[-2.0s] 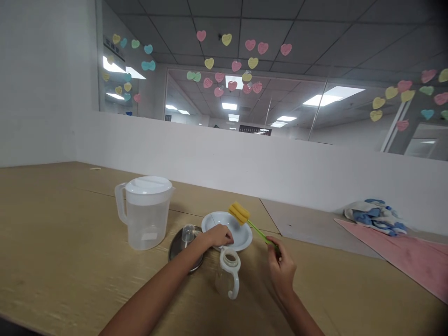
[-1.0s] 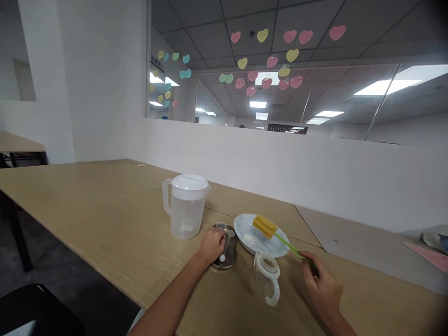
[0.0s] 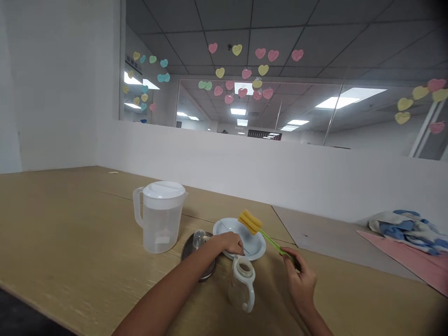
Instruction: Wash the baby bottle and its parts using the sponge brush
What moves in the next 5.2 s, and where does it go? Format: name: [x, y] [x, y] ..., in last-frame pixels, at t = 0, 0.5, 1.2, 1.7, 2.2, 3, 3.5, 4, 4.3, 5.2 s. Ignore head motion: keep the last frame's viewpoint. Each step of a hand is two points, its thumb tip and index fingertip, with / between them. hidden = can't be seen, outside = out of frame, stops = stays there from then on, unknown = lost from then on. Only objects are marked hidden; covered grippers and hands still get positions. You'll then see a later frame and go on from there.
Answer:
yellow sponge brush with green handle: [260, 231] [261, 230] [247, 242] [248, 245] [252, 242] stops
white bottle collar ring: hidden hidden [228, 239] [205, 234] [206, 240] [203, 243] [204, 244] hidden hidden [197, 257]
left hand: [245, 255]/[242, 254] [233, 252]/[231, 249] [228, 240]/[227, 243] [206, 238]/[207, 225] [206, 245]/[210, 235] [204, 245]/[205, 247] [206, 246]/[206, 242] [206, 254]/[205, 250] [209, 245]/[206, 247] [229, 263]/[235, 253]
right hand: [285, 255]/[283, 251] [288, 255]/[284, 250] [276, 264]/[268, 258] [278, 265]/[271, 260] [280, 263]/[275, 258] [280, 262]/[275, 258] [280, 262]/[275, 258] [281, 262]/[276, 257] stops

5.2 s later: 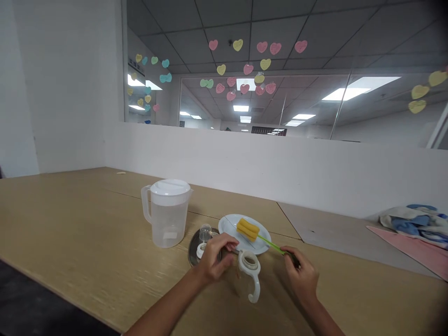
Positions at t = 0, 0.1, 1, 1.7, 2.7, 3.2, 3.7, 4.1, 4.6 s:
yellow sponge brush with green handle: [259, 236] [259, 235] [259, 236] [259, 236] [249, 244] [249, 246] [246, 249] [251, 245] [249, 244]
clear baby bottle with white handles: [248, 274] [248, 274] [251, 276] [248, 270] [213, 227] stops
left hand: [234, 256]/[239, 247] [241, 272]/[246, 254] [256, 294]/[250, 248] [259, 286]/[250, 249] [220, 232]/[226, 222] [220, 234]/[232, 227] [216, 231]/[228, 223] [217, 232]/[229, 223] [223, 235]/[232, 228]
right hand: [289, 255]/[283, 251] [288, 255]/[283, 251] [288, 255]/[282, 251] [288, 255]/[282, 251] [282, 265]/[270, 256] [282, 266]/[270, 258] [282, 267]/[270, 259] [287, 264]/[277, 255] [283, 264]/[271, 254]

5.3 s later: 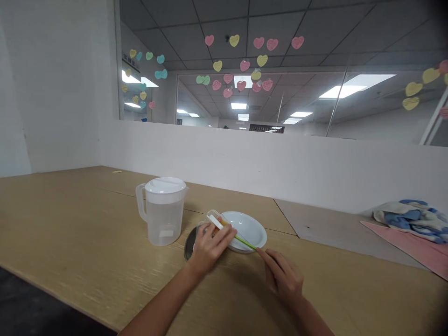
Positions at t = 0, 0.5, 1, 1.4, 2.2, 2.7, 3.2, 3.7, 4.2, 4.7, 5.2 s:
yellow sponge brush with green handle: [237, 237] [248, 231] [255, 219] [285, 220] [273, 237] [265, 247] [260, 252] stops
clear baby bottle with white handles: [219, 225] [200, 216] [210, 221] [229, 247] [249, 271] [245, 262] [241, 264] stops
left hand: [227, 238]/[236, 231] [210, 224]/[220, 216] [215, 227]/[220, 216] [235, 259]/[226, 227] [259, 291]/[251, 249] [253, 274]/[245, 239] [220, 236]/[222, 232] [202, 231]/[207, 228] [206, 237]/[207, 239] [208, 237]/[206, 236] [207, 234]/[206, 235]
right hand: [269, 261]/[257, 249] [281, 255]/[268, 244] [283, 248]/[275, 236] [288, 250]/[287, 235] unknown

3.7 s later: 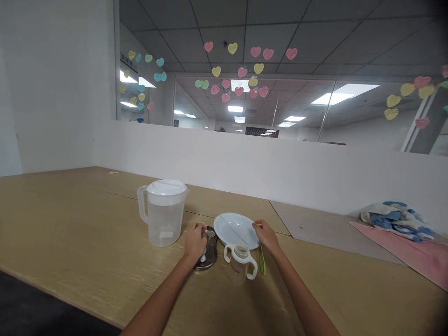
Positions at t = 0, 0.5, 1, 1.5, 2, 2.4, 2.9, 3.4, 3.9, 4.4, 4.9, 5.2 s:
left hand: [202, 232]/[206, 229] [205, 237]/[206, 239] [208, 237]/[206, 236] [207, 234]/[206, 235] [204, 229]/[200, 231] [203, 229]/[196, 235] [207, 229]/[199, 236] [209, 232]/[199, 238] [209, 231]/[198, 240] [212, 233]/[199, 238] [211, 242]/[210, 244] [207, 242]/[207, 243]
right hand: [256, 224]/[255, 224] [249, 223]/[251, 226] [231, 236]/[233, 237] [239, 224]/[236, 224] [245, 223]/[248, 218] [245, 225]/[247, 221] [252, 222]/[255, 220] [253, 227]/[255, 226] [263, 242]/[265, 245] [264, 249]/[264, 250] stops

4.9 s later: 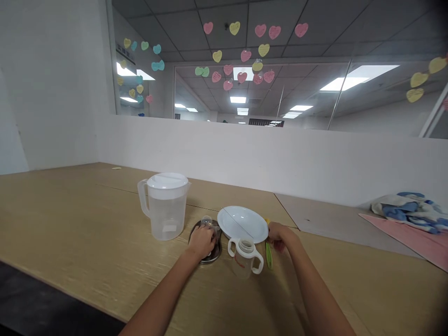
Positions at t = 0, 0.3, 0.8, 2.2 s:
clear silicone bottle nipple: [215, 227] [215, 227] [215, 227] [228, 211]
thin wire straw brush: [240, 225] [240, 225] [240, 225] [256, 177]
left hand: [215, 237]/[214, 238] [211, 237]/[211, 238] [210, 231]/[210, 232] [224, 212]/[228, 209]
right hand: [271, 243]/[270, 244] [270, 244]/[270, 244] [269, 239]/[270, 242] [251, 196]/[250, 192]

